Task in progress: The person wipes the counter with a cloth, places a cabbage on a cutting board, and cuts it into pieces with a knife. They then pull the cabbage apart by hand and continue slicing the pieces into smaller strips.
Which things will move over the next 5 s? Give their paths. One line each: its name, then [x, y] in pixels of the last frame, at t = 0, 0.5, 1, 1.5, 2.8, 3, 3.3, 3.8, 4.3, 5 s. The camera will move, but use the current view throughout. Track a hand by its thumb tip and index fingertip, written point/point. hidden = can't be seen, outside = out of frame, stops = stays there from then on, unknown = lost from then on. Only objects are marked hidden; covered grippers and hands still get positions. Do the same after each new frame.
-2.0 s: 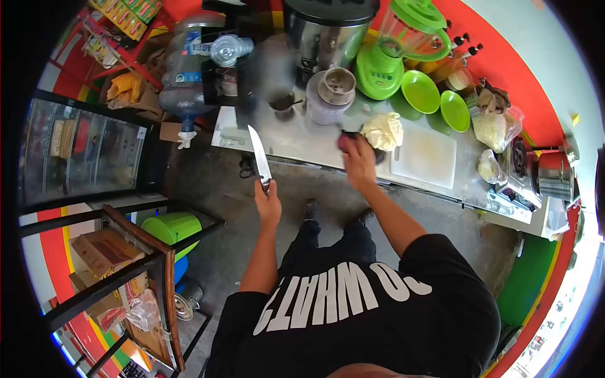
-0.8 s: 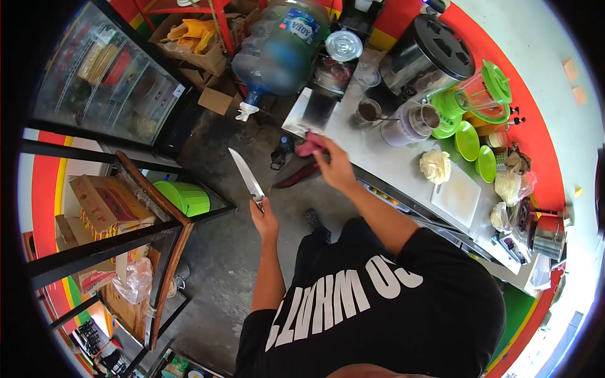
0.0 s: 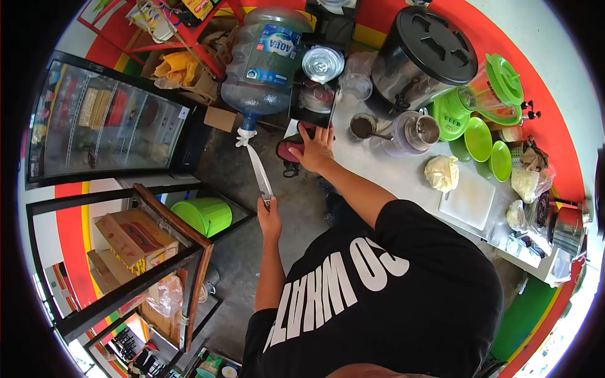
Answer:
kitchen knife: [261, 176] [265, 169] [306, 171] [284, 195] [467, 207] [464, 194] [465, 200] [467, 210] stops
maroon and grey cloth: [297, 145] [288, 138] [375, 167] [389, 174] [442, 239] [456, 239] [471, 231] [496, 202] [501, 217] [492, 256]
left hand: [273, 197]/[273, 202] [275, 192]/[275, 196] [307, 194]/[306, 192] [289, 213]/[287, 213] [455, 214]/[451, 209] [454, 200]/[449, 195] [472, 207]/[467, 196] [496, 209]/[495, 204] [506, 212]/[502, 203] [485, 257]/[488, 245]
right hand: [292, 149]/[302, 124] [290, 155]/[280, 144] [371, 193]/[368, 174] [375, 187]/[382, 174] [446, 238]/[449, 228] [461, 238]/[461, 229] [480, 229]/[475, 222] [502, 199]/[500, 190] [512, 211]/[507, 211] [503, 249]/[500, 252]

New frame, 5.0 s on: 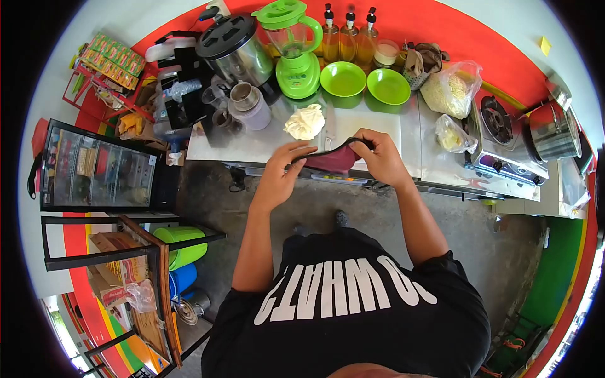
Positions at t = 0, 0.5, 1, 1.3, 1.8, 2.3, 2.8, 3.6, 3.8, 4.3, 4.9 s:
maroon and grey cloth: [331, 159] [300, 200] [299, 191] [299, 188] [284, 160] [287, 157] [290, 163] [284, 170] [288, 172] [287, 169] [319, 182]
left hand: [307, 160]/[311, 147] [265, 176]/[275, 185] [276, 183]/[288, 164] [280, 180]/[282, 156] [249, 151]/[252, 140] [244, 158]/[240, 152] [255, 156]/[260, 149] [243, 163]/[243, 150] [240, 159]/[237, 153] [281, 169]/[280, 159] [305, 189]/[302, 172]
right hand: [354, 147]/[352, 152] [329, 162]/[341, 178] [309, 190]/[313, 172] [312, 183]/[318, 178] [344, 167]/[340, 156] [346, 161]/[344, 145] [351, 154]/[349, 142] [361, 154]/[367, 148] [352, 162]/[359, 160] [301, 170]/[309, 163] [323, 182]/[322, 163]

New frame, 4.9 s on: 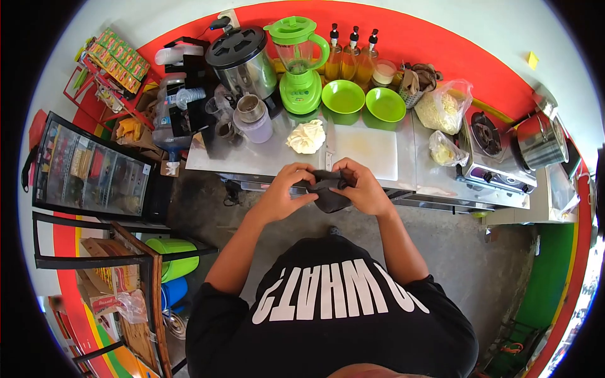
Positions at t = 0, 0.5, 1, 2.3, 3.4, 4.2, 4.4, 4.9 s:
kitchen knife: [329, 152] [329, 152] [329, 152] [329, 152] [329, 152] [329, 152] [330, 146] [364, 150]
maroon and grey cloth: [329, 190] [293, 180] [223, 154] [211, 160] [243, 160] stops
left hand: [315, 197]/[312, 181] [281, 195]/[274, 185] [210, 175]/[208, 169] [213, 164]/[205, 151] [272, 164]/[269, 151] [318, 149]/[321, 130] [317, 147]/[320, 133] [338, 158]/[343, 144]
right hand: [332, 191]/[331, 173] [311, 174]/[311, 164] [242, 159]/[234, 154] [230, 174]/[222, 157] [293, 158]/[293, 152] [323, 163]/[337, 148] [331, 165]/[338, 147] [379, 165]/[380, 164]

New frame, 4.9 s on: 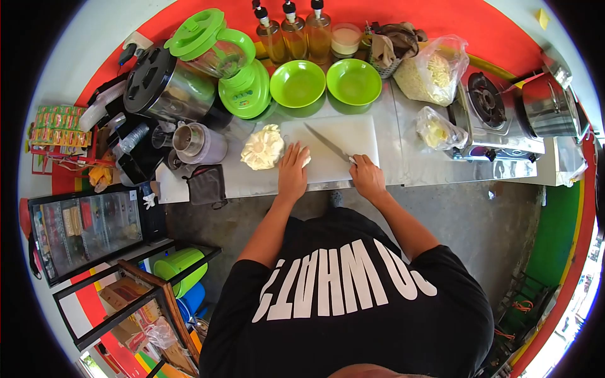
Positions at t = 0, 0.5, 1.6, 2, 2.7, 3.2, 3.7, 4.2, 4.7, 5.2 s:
kitchen knife: [334, 147] [371, 147] [348, 150] [346, 147] [343, 153] [342, 154] [339, 146] stops
small cabbage piece: [302, 158] [330, 149] [323, 148] [324, 148] [320, 149] stops
left hand: [303, 165]/[306, 148] [338, 161]/[335, 139] [332, 165]/[337, 149] [332, 168]/[337, 152] [330, 169]/[334, 152] stops
right hand: [354, 165]/[355, 161] [378, 169]/[384, 162] [357, 172]/[363, 168] [351, 171]/[361, 174] [345, 177]/[355, 181] [342, 179]/[353, 181] [340, 169]/[348, 173] [337, 168]/[347, 172] [335, 163]/[344, 167] [335, 171]/[344, 176]

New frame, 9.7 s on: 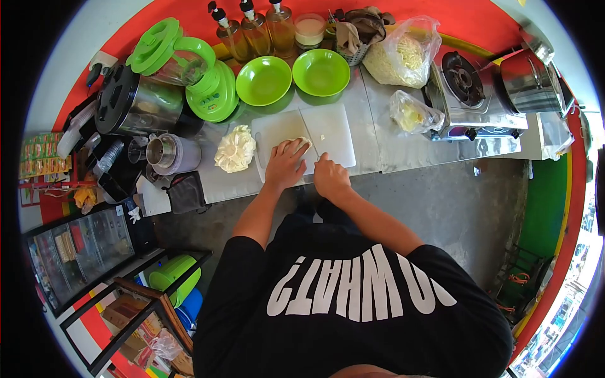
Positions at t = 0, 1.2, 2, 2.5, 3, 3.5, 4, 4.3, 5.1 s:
right hand: [316, 165]/[326, 165] [309, 162]/[319, 164] [309, 162]/[319, 164] [309, 161]/[318, 163] [308, 163]/[317, 165] [307, 164]/[317, 166] [306, 164]/[316, 167] [306, 166]/[316, 168] [305, 159]/[315, 161]

